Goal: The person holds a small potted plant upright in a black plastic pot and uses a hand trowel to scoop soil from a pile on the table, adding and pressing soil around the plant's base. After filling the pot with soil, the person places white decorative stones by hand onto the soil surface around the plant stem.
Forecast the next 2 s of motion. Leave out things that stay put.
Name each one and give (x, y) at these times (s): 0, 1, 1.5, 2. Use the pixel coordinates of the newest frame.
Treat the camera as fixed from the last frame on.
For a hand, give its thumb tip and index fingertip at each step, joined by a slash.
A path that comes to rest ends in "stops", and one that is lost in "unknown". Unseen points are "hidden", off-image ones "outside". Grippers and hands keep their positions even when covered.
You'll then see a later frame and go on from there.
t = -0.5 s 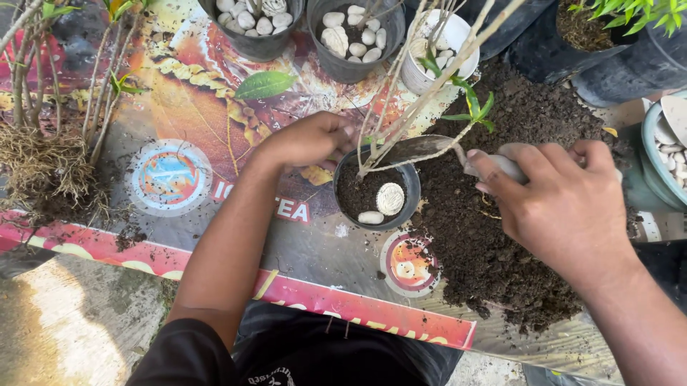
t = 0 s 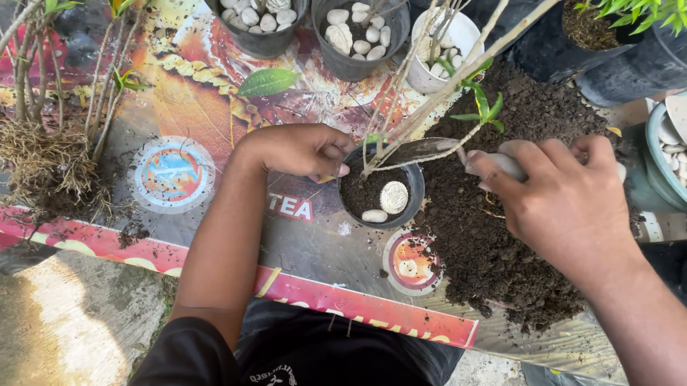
metal hand trowel with grey handle: (498, 164) (502, 174) (525, 184) (515, 193)
right hand: (510, 177)/(487, 161) (512, 190)/(482, 166) (523, 198)/(500, 174) (513, 208)/(497, 184)

